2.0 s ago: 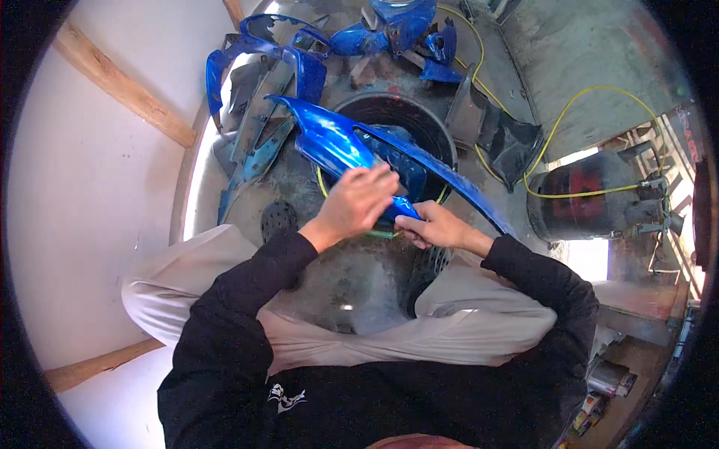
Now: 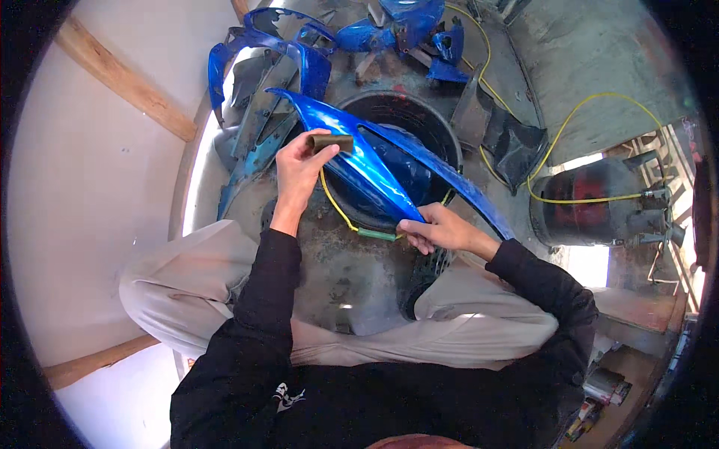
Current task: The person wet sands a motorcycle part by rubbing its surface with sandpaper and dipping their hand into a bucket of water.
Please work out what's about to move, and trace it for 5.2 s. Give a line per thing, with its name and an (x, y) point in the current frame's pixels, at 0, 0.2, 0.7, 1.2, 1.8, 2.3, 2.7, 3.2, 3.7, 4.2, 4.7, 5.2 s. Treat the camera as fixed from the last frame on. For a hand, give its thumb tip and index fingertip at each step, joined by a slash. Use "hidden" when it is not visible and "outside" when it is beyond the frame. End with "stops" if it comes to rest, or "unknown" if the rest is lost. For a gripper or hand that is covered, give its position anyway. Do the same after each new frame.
folded dark olive sandpaper: (333, 144) (329, 140) (360, 161) (390, 182) (384, 174) (385, 178) (385, 181) (386, 185) hidden hidden hidden (321, 129)
left hand: (336, 146)/(329, 130) (335, 141)/(331, 121) (373, 173)/(388, 166) (374, 179)/(383, 174) (378, 184)/(386, 179) (369, 177)/(373, 171) (376, 179)/(380, 173) (380, 190)/(380, 184) (372, 181)/(378, 173) (362, 173)/(368, 167) (362, 172)/(367, 164) (319, 122)/(317, 114)

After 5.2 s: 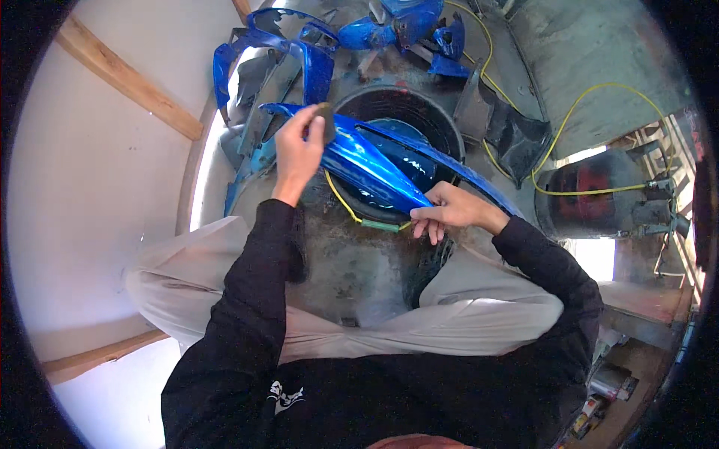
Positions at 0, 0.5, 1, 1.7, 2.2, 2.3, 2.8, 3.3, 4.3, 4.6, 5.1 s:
folded dark olive sandpaper: (325, 122) (342, 131) (346, 145) (320, 128) (361, 142) (372, 152) (366, 160) (382, 170) (387, 175) (388, 177) hidden
left hand: (322, 116)/(320, 108) (348, 144)/(346, 118) (337, 126)/(345, 130) (319, 119)/(313, 112) (380, 168)/(377, 156) (380, 182)/(379, 159) (361, 164)/(366, 152) (372, 179)/(373, 172) (372, 166)/(373, 159) (374, 171)/(378, 163) (373, 170)/(375, 170)

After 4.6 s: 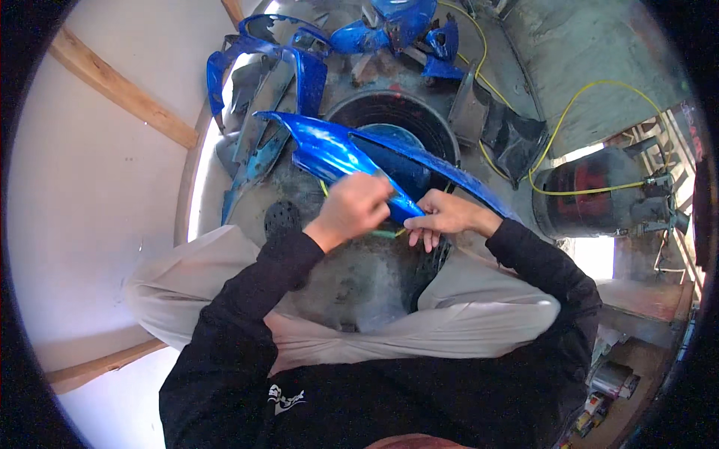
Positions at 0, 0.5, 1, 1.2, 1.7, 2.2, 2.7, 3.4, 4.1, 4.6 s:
left hand: (369, 178)/(372, 170) (368, 177)/(370, 176) (368, 176)/(366, 179) (357, 159)/(356, 164) (367, 171)/(366, 177) (365, 173)/(365, 174) (375, 184)/(379, 184) (373, 181)/(378, 181) (368, 179)/(374, 179) (359, 171)/(361, 171)

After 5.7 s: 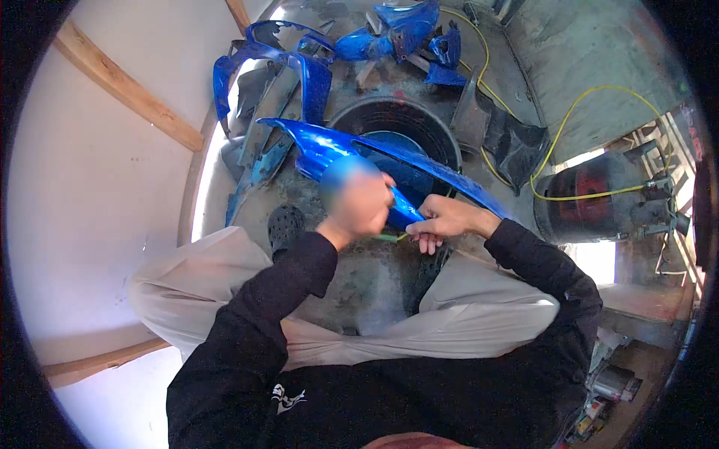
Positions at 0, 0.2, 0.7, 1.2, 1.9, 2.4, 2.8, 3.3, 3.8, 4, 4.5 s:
long glossy blue motorcycle fairing: (354, 157) (366, 168) (357, 161) (365, 166) (370, 169) (359, 161) (355, 161) (366, 169) (359, 165) (357, 161) (355, 159)
left hand: (376, 186)/(377, 185) (363, 173)/(366, 174) (380, 192)/(385, 195) (361, 169)/(363, 171) (362, 176)/(367, 175) (375, 197)/(379, 188) (367, 190)/(371, 179) (362, 179)/(365, 167) (345, 165)/(349, 154) (366, 190)/(373, 178) (360, 179)/(367, 170)

